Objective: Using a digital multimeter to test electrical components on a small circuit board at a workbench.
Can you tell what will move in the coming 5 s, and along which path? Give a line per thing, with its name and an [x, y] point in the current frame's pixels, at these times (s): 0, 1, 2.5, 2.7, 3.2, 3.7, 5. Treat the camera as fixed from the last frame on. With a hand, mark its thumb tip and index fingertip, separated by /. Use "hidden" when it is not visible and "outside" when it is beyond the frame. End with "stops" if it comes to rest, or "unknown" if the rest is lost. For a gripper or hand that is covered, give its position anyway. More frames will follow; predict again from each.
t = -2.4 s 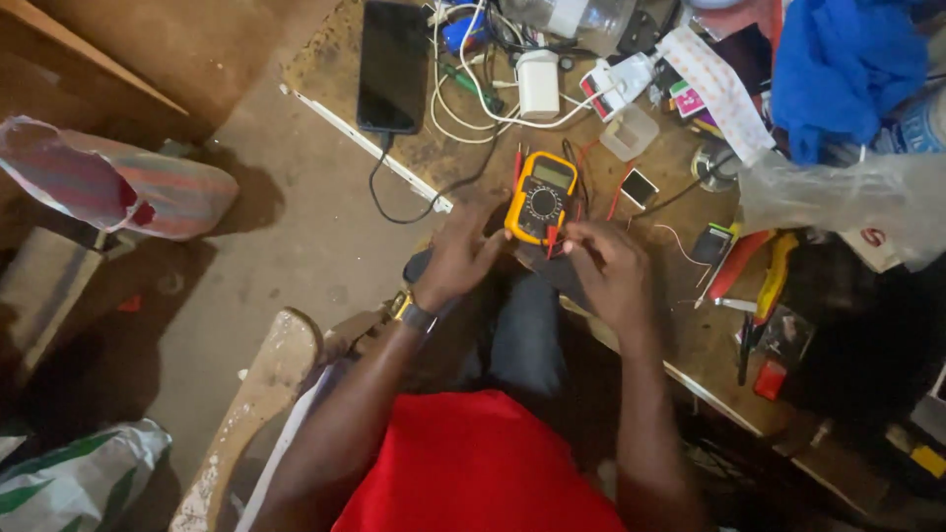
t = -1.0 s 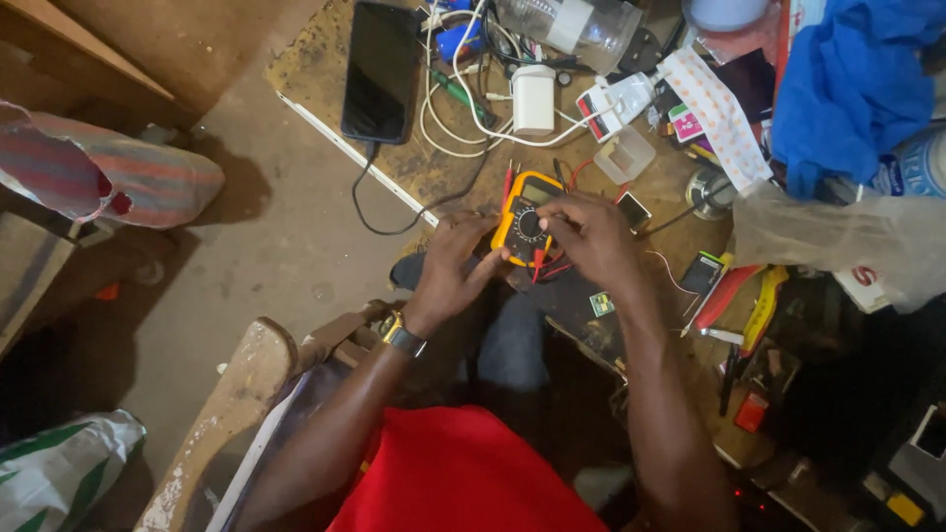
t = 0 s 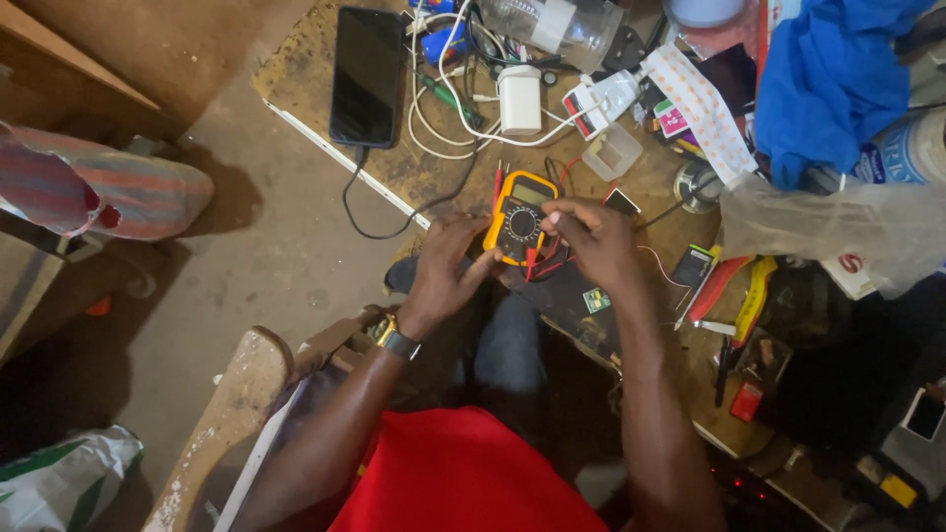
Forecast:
right hand: [557, 216]/[541, 206] [547, 226]/[534, 218] [520, 229]/[528, 219] [526, 229]/[528, 218] [529, 224]/[523, 212] [519, 227]/[532, 226] [595, 245]/[589, 249]

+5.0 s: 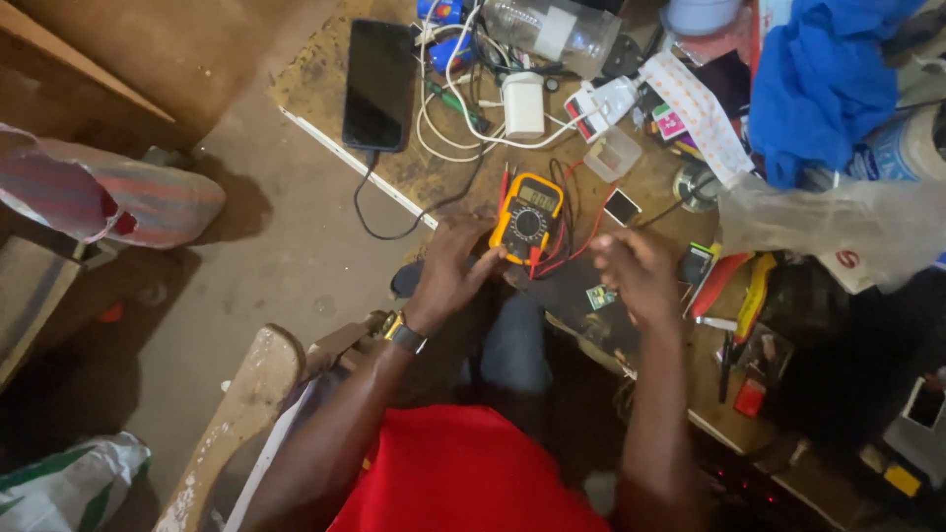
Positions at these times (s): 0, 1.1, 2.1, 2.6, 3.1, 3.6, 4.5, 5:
yellow digital multimeter: [528, 219] [556, 207] [463, 177] [513, 215] [503, 225] stops
red test probe with lead: [506, 185] hidden [758, 485] [812, 498] [647, 424] [563, 442] [608, 380] [594, 401]
black test probe with lead: hidden hidden hidden hidden [637, 427] [574, 391] [562, 395] [539, 420]
left hand: [503, 252]/[498, 221] [506, 218]/[496, 187] [425, 191]/[420, 177] [493, 220]/[484, 211] [472, 267]/[473, 251] [555, 378]/[569, 394] [551, 368]/[572, 397] [563, 416]/[584, 375]
right hand: [598, 242]/[592, 246] [549, 268]/[555, 256] [794, 501]/[779, 466] [819, 510]/[805, 482] [674, 457]/[673, 434] [581, 446]/[575, 421] [568, 469]/[563, 430] [555, 480]/[538, 442]

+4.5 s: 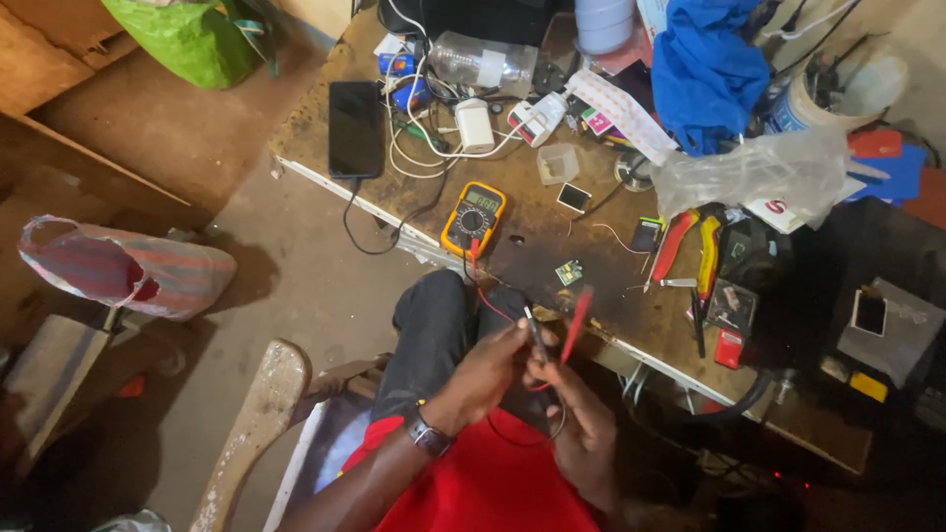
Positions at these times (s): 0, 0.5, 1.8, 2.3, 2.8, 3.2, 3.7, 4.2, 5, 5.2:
red test probe with lead: [576, 322] [569, 346] [607, 337] [621, 341] [595, 351] [552, 375] [535, 383] [531, 389] hidden hidden
black test probe with lead: [540, 343] [521, 365] [601, 358] [611, 345] [621, 332] [581, 362] [567, 377] [559, 394] stops
small green circuit board: [569, 272] [569, 272] [569, 272] [572, 290] [577, 313] [523, 347] [497, 368] [500, 374] [498, 389] [501, 398]
left hand: [528, 323]/[552, 349] [543, 360]/[559, 329] [595, 348]/[591, 302] [569, 280]/[565, 265] [570, 331]/[564, 305] [508, 361]/[523, 322] [489, 358]/[514, 348] [491, 380]/[502, 363] [511, 413]/[491, 380] [518, 415]/[489, 384]
right hand: [552, 402]/[542, 369] [544, 418]/[522, 383] [621, 336]/[618, 332] [638, 323]/[624, 316] [603, 333]/[597, 326] [559, 366]/[549, 358] [542, 383]/[537, 374] [536, 397]/[535, 387] stops

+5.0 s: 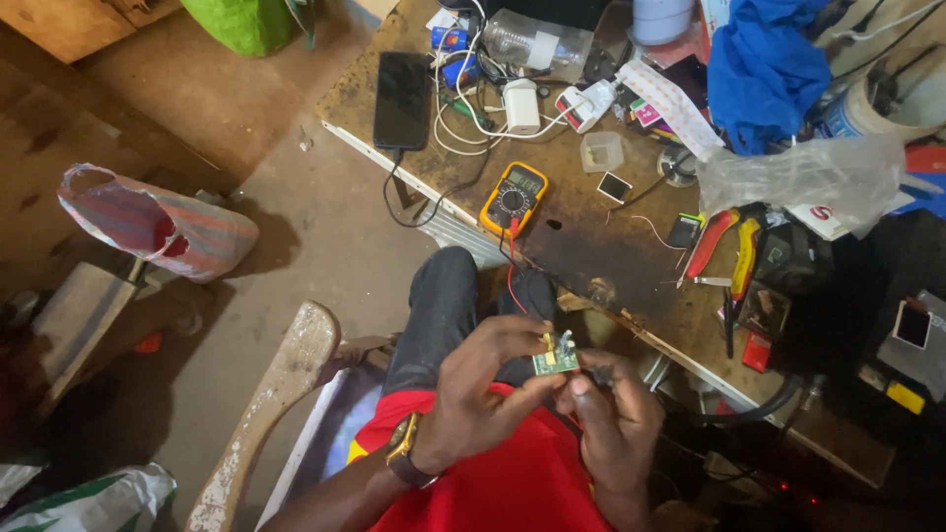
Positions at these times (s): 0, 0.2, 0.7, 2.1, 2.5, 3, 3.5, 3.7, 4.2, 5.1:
black test probe with lead: [597, 378] [597, 377] [603, 376] [593, 390] [572, 383] [562, 368] [561, 366] [559, 366] [554, 368] [551, 365]
small green circuit board: [556, 355] [558, 364] [559, 366] [532, 347] [534, 349] [528, 350] [532, 351] [526, 349] stops
left hand: [560, 382]/[544, 348] [565, 386]/[542, 352] [572, 388]/[542, 360] [519, 350]/[530, 337] [520, 352]/[531, 333] [517, 352]/[532, 333] [524, 353]/[535, 334] [531, 358]/[536, 333] [533, 357]/[534, 336] [527, 349]/[533, 328]
right hand: [580, 379]/[573, 362] [580, 380]/[571, 364] [586, 377]/[577, 357] [570, 388]/[568, 377] [585, 385]/[558, 368] [559, 374]/[558, 359] [556, 371]/[555, 358] [551, 369]/[555, 356] [546, 368]/[550, 359] [543, 371]/[551, 357]

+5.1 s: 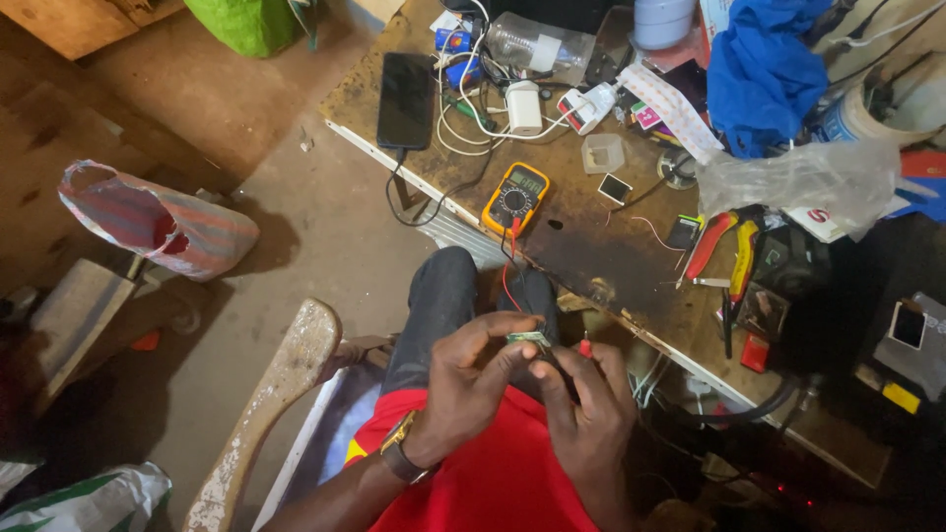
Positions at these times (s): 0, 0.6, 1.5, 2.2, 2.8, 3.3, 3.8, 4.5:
red test probe with lead: [585, 349] [581, 348] [577, 346] [569, 345] [573, 349] [569, 350] [572, 350] [576, 369]
right hand: [545, 367]/[552, 354] [541, 364]/[550, 351] [542, 363]/[548, 349] [538, 369]/[540, 354] [532, 372]/[540, 362] [531, 377]/[539, 359] [523, 380]/[538, 364] [521, 382]/[551, 365]

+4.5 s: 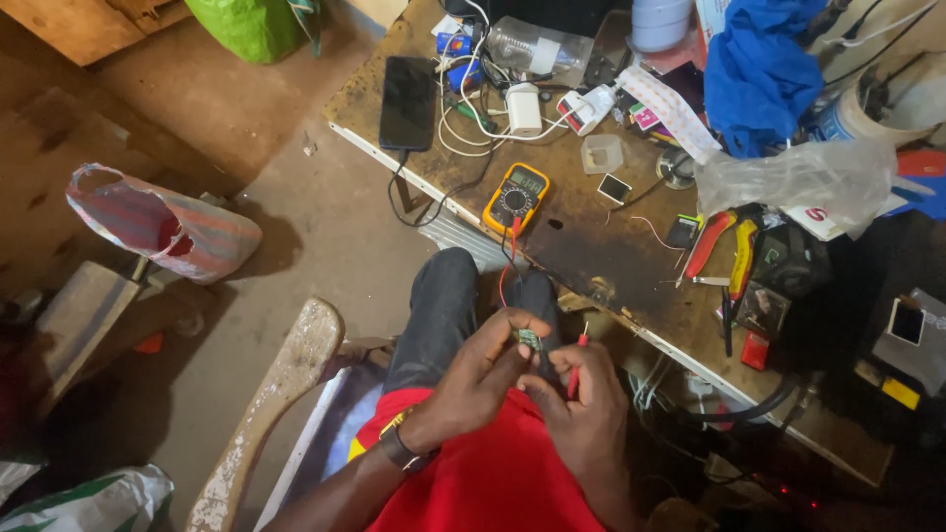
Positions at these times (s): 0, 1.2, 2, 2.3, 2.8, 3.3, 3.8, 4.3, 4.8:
red test probe with lead: [576, 365] [570, 346] [574, 355] [572, 355] [571, 354] [567, 351] [573, 352] [647, 399] [667, 374]
black test probe with lead: [545, 366] [542, 370] [543, 368] [543, 368] [539, 365] [538, 367] [534, 365] [539, 382] [535, 389]
right hand: [522, 378]/[552, 361] [534, 373]/[540, 358] [538, 368]/[546, 358] [539, 369]/[544, 361] [533, 376]/[540, 355] [538, 375]/[537, 355] [545, 377]/[542, 356] [651, 399]/[653, 347] [667, 375]/[661, 340]

